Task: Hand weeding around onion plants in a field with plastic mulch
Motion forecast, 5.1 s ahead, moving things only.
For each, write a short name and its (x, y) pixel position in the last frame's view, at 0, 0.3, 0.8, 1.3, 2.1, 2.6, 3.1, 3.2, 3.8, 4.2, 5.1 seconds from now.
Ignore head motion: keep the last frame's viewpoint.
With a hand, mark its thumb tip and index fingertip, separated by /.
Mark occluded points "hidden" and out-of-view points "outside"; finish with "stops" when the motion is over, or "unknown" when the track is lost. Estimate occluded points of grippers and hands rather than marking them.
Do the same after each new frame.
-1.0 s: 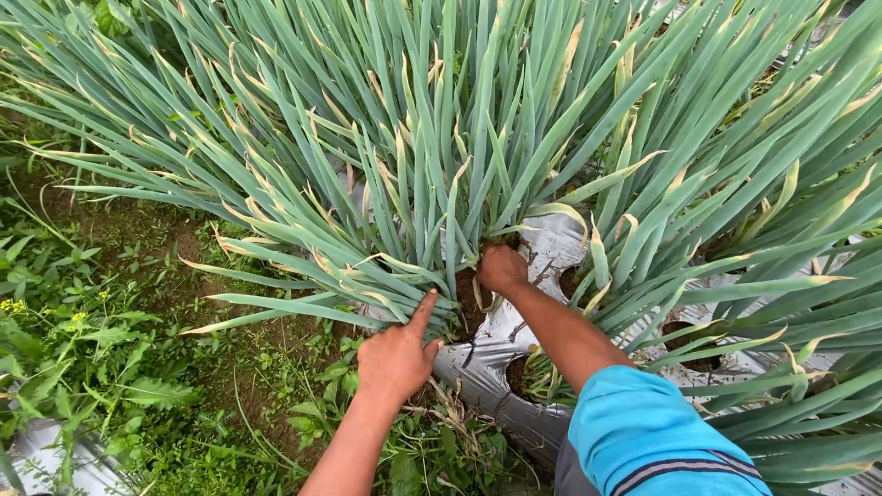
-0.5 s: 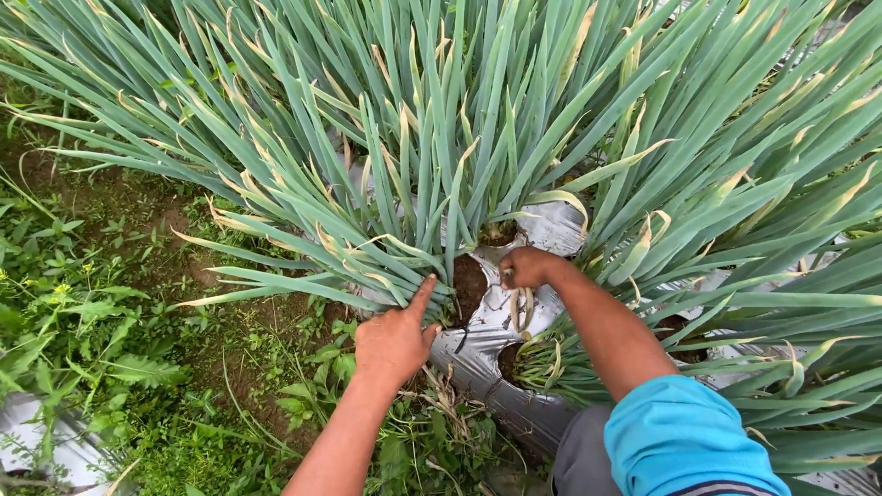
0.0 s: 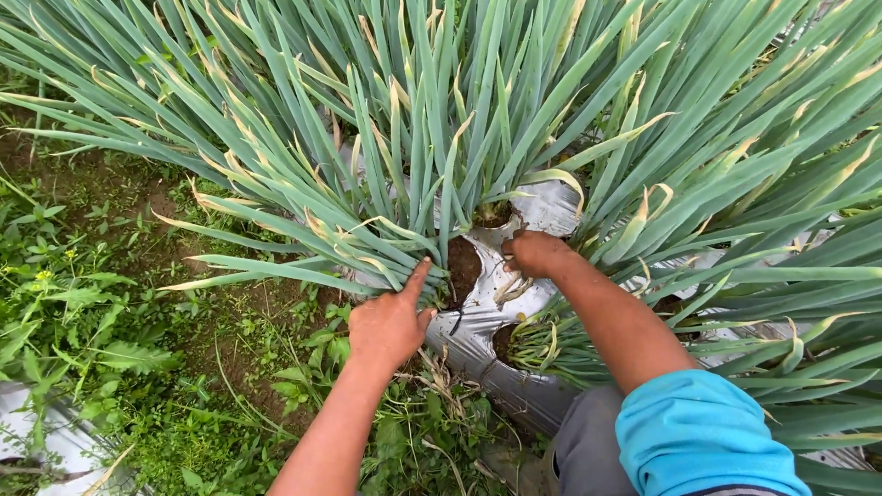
bunch of dried onion leaves: (513, 288) (483, 323) (432, 383) (428, 372) stops
right hand: (512, 276)/(509, 262) (501, 310)/(502, 306) (451, 394)/(424, 371) (481, 274)/(486, 276) (494, 216)/(489, 223) (502, 232)/(512, 231) (461, 266)/(462, 266) (463, 254)/(466, 254) (461, 236)/(467, 219) (427, 219)/(431, 203) (430, 221)/(431, 209)

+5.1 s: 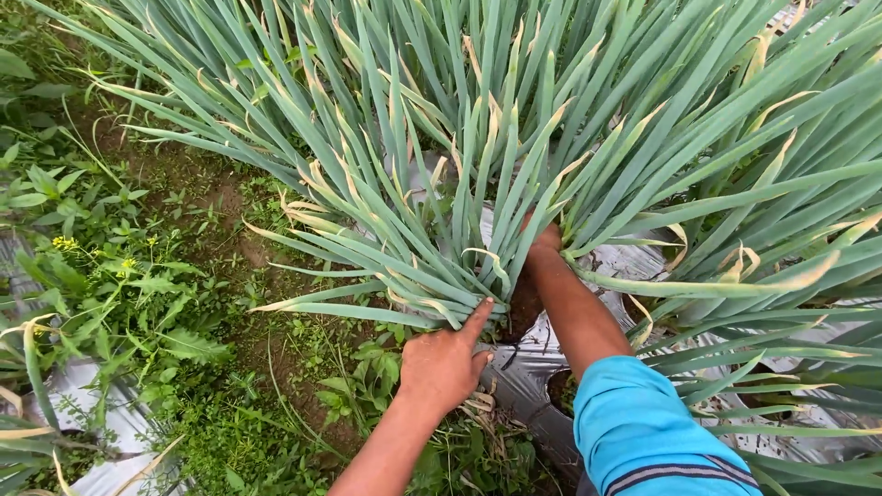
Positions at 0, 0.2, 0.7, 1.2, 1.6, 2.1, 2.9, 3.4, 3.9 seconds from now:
green onion plant clump: (440, 273) (438, 274) (438, 276) (440, 274) (444, 271) (444, 271) (447, 272) (466, 296) (494, 310)
left hand: (489, 359)/(488, 302) (492, 360)/(487, 303) (492, 363)/(489, 305) (491, 360)/(488, 304) (490, 359)/(490, 302) (492, 358)/(491, 301) (495, 361)/(492, 304) (490, 397)/(497, 343) (488, 453)/(494, 393)
right hand: (500, 248)/(501, 235) (503, 250)/(503, 238) (507, 259)/(507, 249) (498, 262)/(498, 255) (503, 264)/(504, 258) (502, 269)/(504, 266) (505, 280)/(510, 280) (521, 315)/(528, 316) (521, 433)/(532, 436)

